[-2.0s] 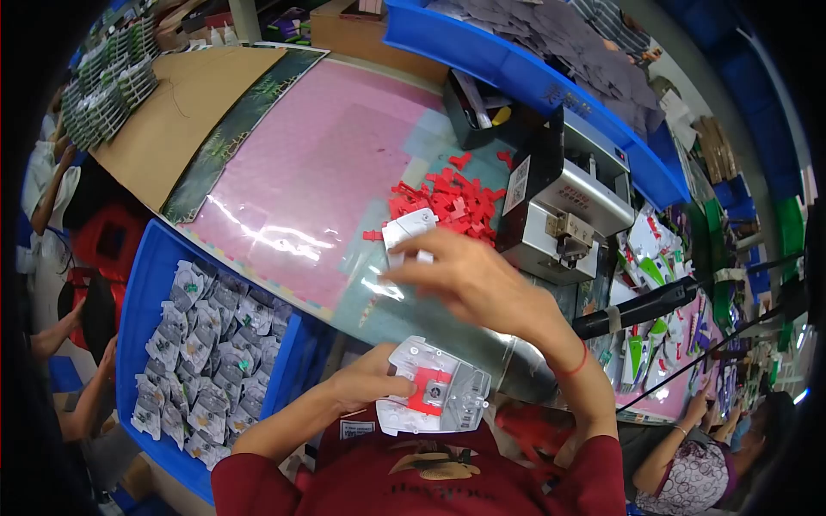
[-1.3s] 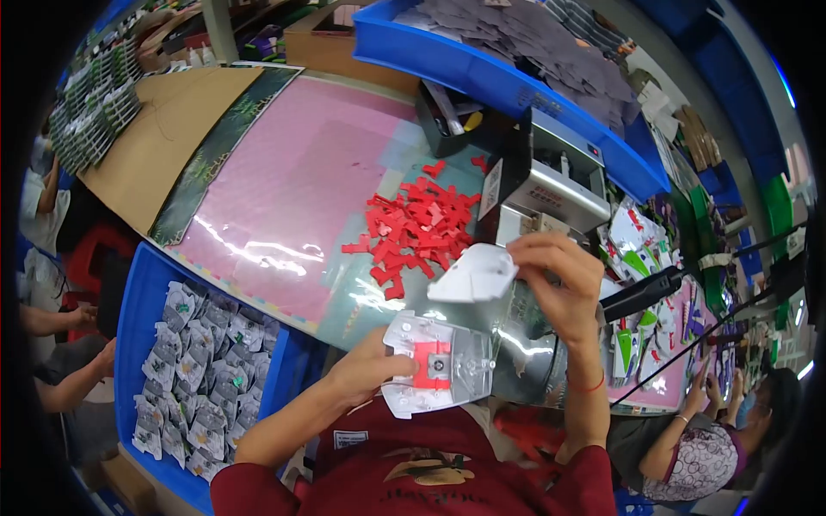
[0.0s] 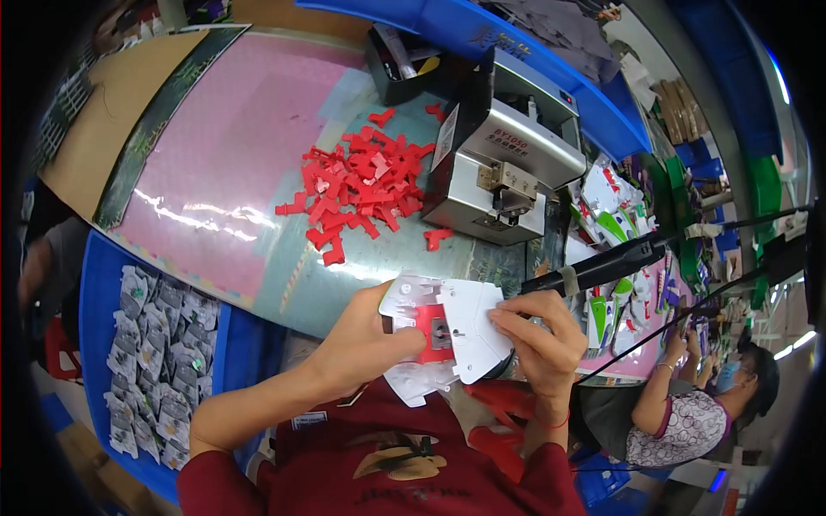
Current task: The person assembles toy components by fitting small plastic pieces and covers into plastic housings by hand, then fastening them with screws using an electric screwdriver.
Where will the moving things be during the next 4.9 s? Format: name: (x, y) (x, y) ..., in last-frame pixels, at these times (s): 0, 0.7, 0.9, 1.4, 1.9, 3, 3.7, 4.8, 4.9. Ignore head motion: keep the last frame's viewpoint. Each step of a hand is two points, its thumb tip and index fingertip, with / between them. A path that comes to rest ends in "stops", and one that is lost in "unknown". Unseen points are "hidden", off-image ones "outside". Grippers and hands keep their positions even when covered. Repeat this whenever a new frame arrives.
white and green plastic housing: (432, 335) (437, 338) (437, 339) (426, 344) (432, 339) (424, 315) (417, 275) (429, 291) (431, 288)
white plastic cover: (476, 329) (480, 332) (478, 335) (460, 341) (466, 330) (453, 312) (444, 268) (458, 286) (461, 283)
black electric screwdriver: (596, 270) (596, 270) (596, 270) (596, 270) (596, 270) (598, 263) (660, 197) (674, 285) (672, 274)
left hand: (421, 338)/(441, 303) (427, 341)/(449, 314) (428, 343)/(448, 316) (415, 345)/(431, 311) (418, 348)/(440, 297) (440, 322)/(432, 279) (433, 282)/(427, 250) (448, 300)/(448, 269) (447, 300)/(448, 267)
right hand: (507, 329)/(499, 313) (502, 336)/(502, 325) (505, 338)/(501, 326) (472, 373)/(467, 304) (449, 384)/(462, 297) (569, 269)/(591, 250) (555, 172)/(566, 166) (583, 322)/(567, 290) (582, 303)/(564, 276)

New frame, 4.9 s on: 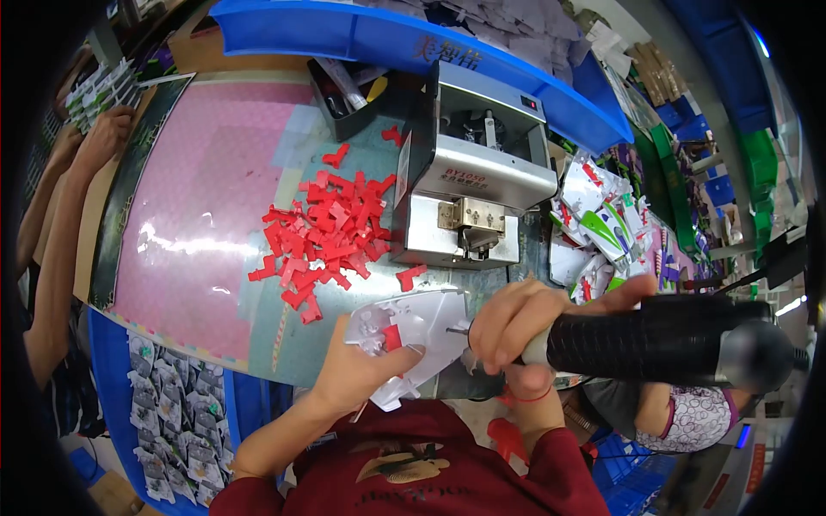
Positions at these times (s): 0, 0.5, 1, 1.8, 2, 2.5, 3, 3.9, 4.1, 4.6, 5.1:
white and green plastic housing: (403, 343) (416, 340) (425, 347) (408, 319) (406, 318) (410, 322) (409, 329) (481, 406) (521, 416) (665, 278) hidden
white plastic cover: (432, 334) (440, 333) (449, 351) (430, 309) (427, 309) (436, 311) (433, 314) hidden hidden (668, 278) hidden
black electric screwdriver: (641, 344) (632, 202) (623, 305) (642, 248) (636, 216) (618, 346) (620, 362) (582, 277) stops
left hand: (419, 354)/(418, 318) (427, 345)/(428, 313) (441, 362)/(439, 316) (424, 326)/(421, 297) (421, 323)/(416, 295) (427, 328)/(421, 298) (427, 332)/(418, 305) (485, 398)/(513, 369) (519, 425)/(560, 388) (458, 387)/(468, 339) (291, 383)/(294, 323)
right hand: (535, 383)/(521, 348) (496, 234)/(504, 219) (488, 361)/(486, 331) (515, 239)/(522, 224) (517, 238)/(508, 243) (479, 403)/(581, 297) (493, 402)/(509, 348) (534, 392)/(536, 353) (557, 394)/(559, 380) (670, 294)/(665, 287) (677, 332)/(687, 324)

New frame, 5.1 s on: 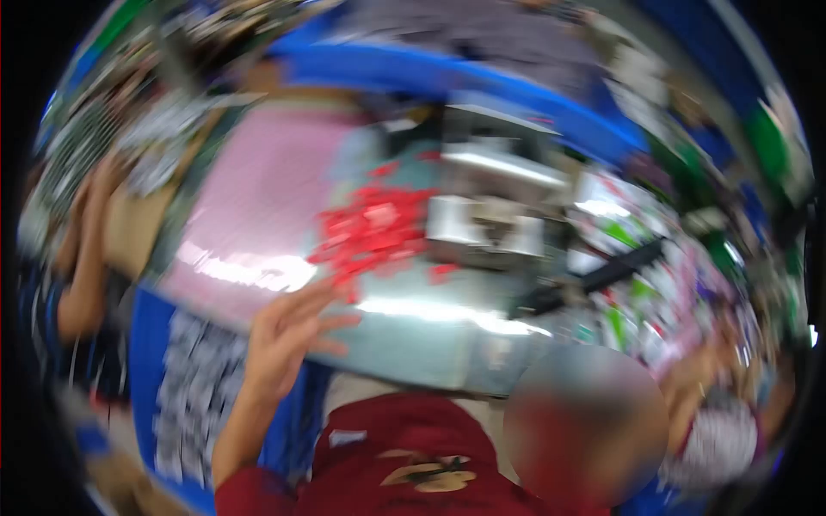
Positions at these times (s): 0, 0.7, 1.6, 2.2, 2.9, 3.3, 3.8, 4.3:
white and green plastic housing: hidden hidden (190, 387) (301, 303) (384, 304) (393, 309) (394, 314) (341, 288)
left hand: (317, 323)/(329, 283) (180, 407)/(182, 405) (196, 413)/(194, 405) (325, 350)/(326, 303) (409, 356)/(394, 324) (392, 365)/(399, 342) (405, 357)/(400, 328) (353, 320)/(347, 287)
right hand: (703, 335)/(712, 325) (374, 371)/(346, 371) (373, 387)/(343, 387) (403, 359)/(373, 343) (384, 349)/(383, 326) (400, 405)/(397, 383) (404, 405)/(403, 390) (436, 284)/(431, 266)

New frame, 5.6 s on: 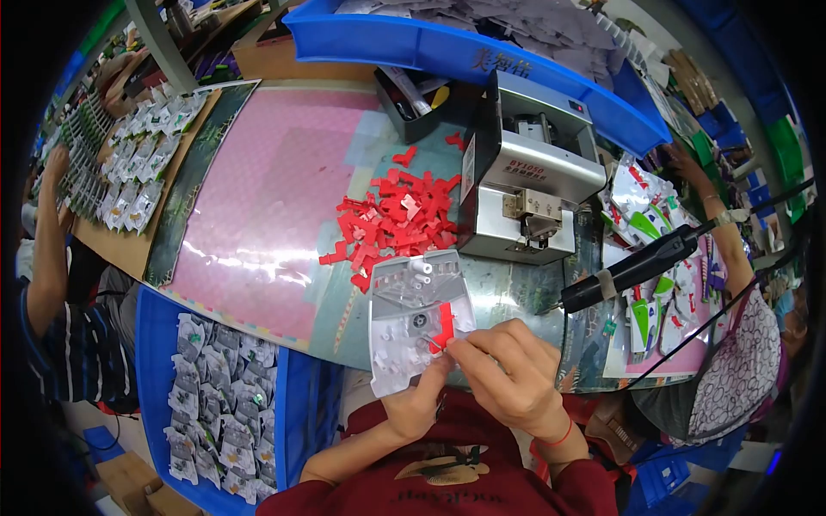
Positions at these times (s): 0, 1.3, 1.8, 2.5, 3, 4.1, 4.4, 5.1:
white and green plastic housing: (421, 321) (372, 390) (393, 407) (413, 406) (453, 400) (474, 395) (476, 364) (459, 333)
small red plastic piece: (444, 328) (370, 403) (389, 420) (406, 417) (440, 413) (461, 406) (462, 379) (446, 354)
small red plastic piece: hidden (375, 293) (351, 283) (461, 294) (481, 373) (470, 380) (473, 346) (451, 320)
left hand: (441, 357)/(434, 337) (353, 400)/(360, 372) (374, 416)/(386, 392) (393, 412)/(405, 385) (435, 407)/(457, 372) (452, 389)/(471, 366) (454, 365)/(468, 321) (431, 340)/(441, 303)
right hand: (472, 364)/(462, 339) (449, 318)/(438, 309) (384, 294)/(355, 288) (480, 301)/(469, 292) (487, 363)/(482, 356) (474, 376)/(473, 366) (533, 263)/(507, 243) (573, 69)/(553, 47)

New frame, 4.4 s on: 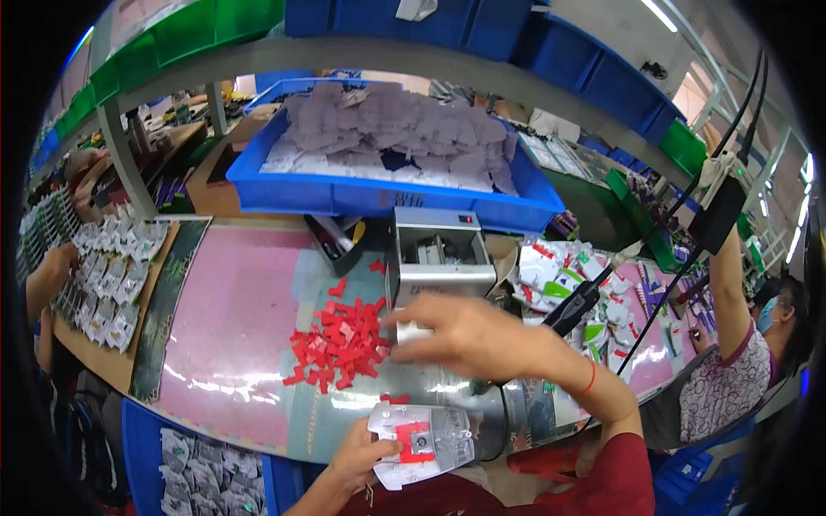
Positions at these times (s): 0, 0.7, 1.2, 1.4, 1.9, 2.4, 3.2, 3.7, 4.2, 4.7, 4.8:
white and green plastic housing: (421, 442) (404, 422) (404, 428) (406, 435) (427, 471) (425, 487) (401, 475) (397, 445) (410, 444) (422, 443) (421, 444)
small red plastic piece: (416, 457) (398, 439) (398, 443) (400, 450) (424, 484) (422, 502) (398, 487) (397, 459) (415, 457) (425, 458) (424, 458)
small red plastic piece: (412, 430) (394, 414) (394, 417) (397, 423) (419, 459) (415, 479) (388, 464) (387, 434) (400, 432) (408, 432) (408, 431)
stack of white plastic covers: hidden hidden (476, 171) (473, 150) (282, 319) (275, 364) stops
white plastic cover: hidden hidden hidden hidden hidden (266, 349) (276, 324) (431, 432) (441, 428) (457, 430) (459, 430)
left hand: (401, 446)/(408, 412) (381, 431)/(386, 403) (383, 436)/(387, 408) (385, 443)/(392, 411) (409, 475)/(423, 450) (410, 494)/(426, 467) (384, 479)/(396, 448) (387, 451)/(395, 420) (402, 448)/(408, 419) (413, 449)/(420, 423) (413, 449)/(421, 423)
right hand: (430, 363)/(404, 355) (468, 173)/(449, 157) (479, 168)/(456, 155) (480, 143)/(462, 126) (298, 309)/(303, 289) (278, 338)/(285, 318) (308, 313)/(310, 309) (454, 409)/(453, 406) (475, 397)/(462, 397) (478, 422)/(470, 415) (477, 424)/(473, 416)

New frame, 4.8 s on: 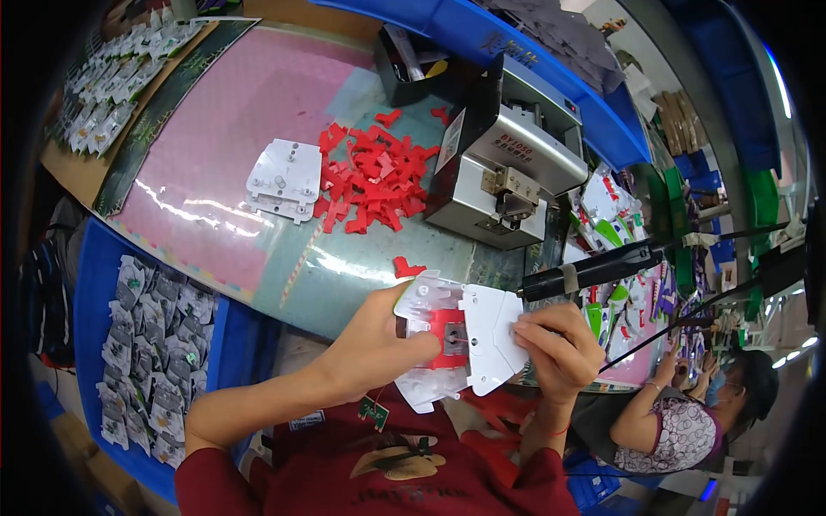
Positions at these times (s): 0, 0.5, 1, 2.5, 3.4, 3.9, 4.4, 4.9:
black electric screwdriver: (592, 271) (592, 271) (592, 271) (592, 271) (633, 228) (666, 182) (662, 231) (682, 273)
white and green plastic housing: (449, 339) (451, 339) (447, 342) (435, 325) (431, 285) (427, 265) (432, 269) (443, 278)
small red plastic piece: (447, 316) (447, 318) (443, 321) (421, 316) (418, 274) (414, 257) (422, 260) (433, 263)
white plastic cover: (494, 337) (490, 335) (482, 343) (462, 321) (455, 283) (452, 260) (457, 264) (470, 276)
left hand: (438, 344)/(456, 310) (439, 342)/(458, 312) (440, 341)/(457, 316) (446, 338)/(445, 305) (445, 295)/(441, 259) (441, 275)/(437, 243) (450, 278)/(442, 249) (462, 282)/(460, 254)
right hand: (516, 336)/(524, 324) (507, 342)/(517, 332) (503, 356)/(504, 341) (446, 363)/(469, 288) (572, 230)/(577, 227) (565, 171)/(599, 148) (550, 246)/(548, 207) (572, 314)/(575, 275)

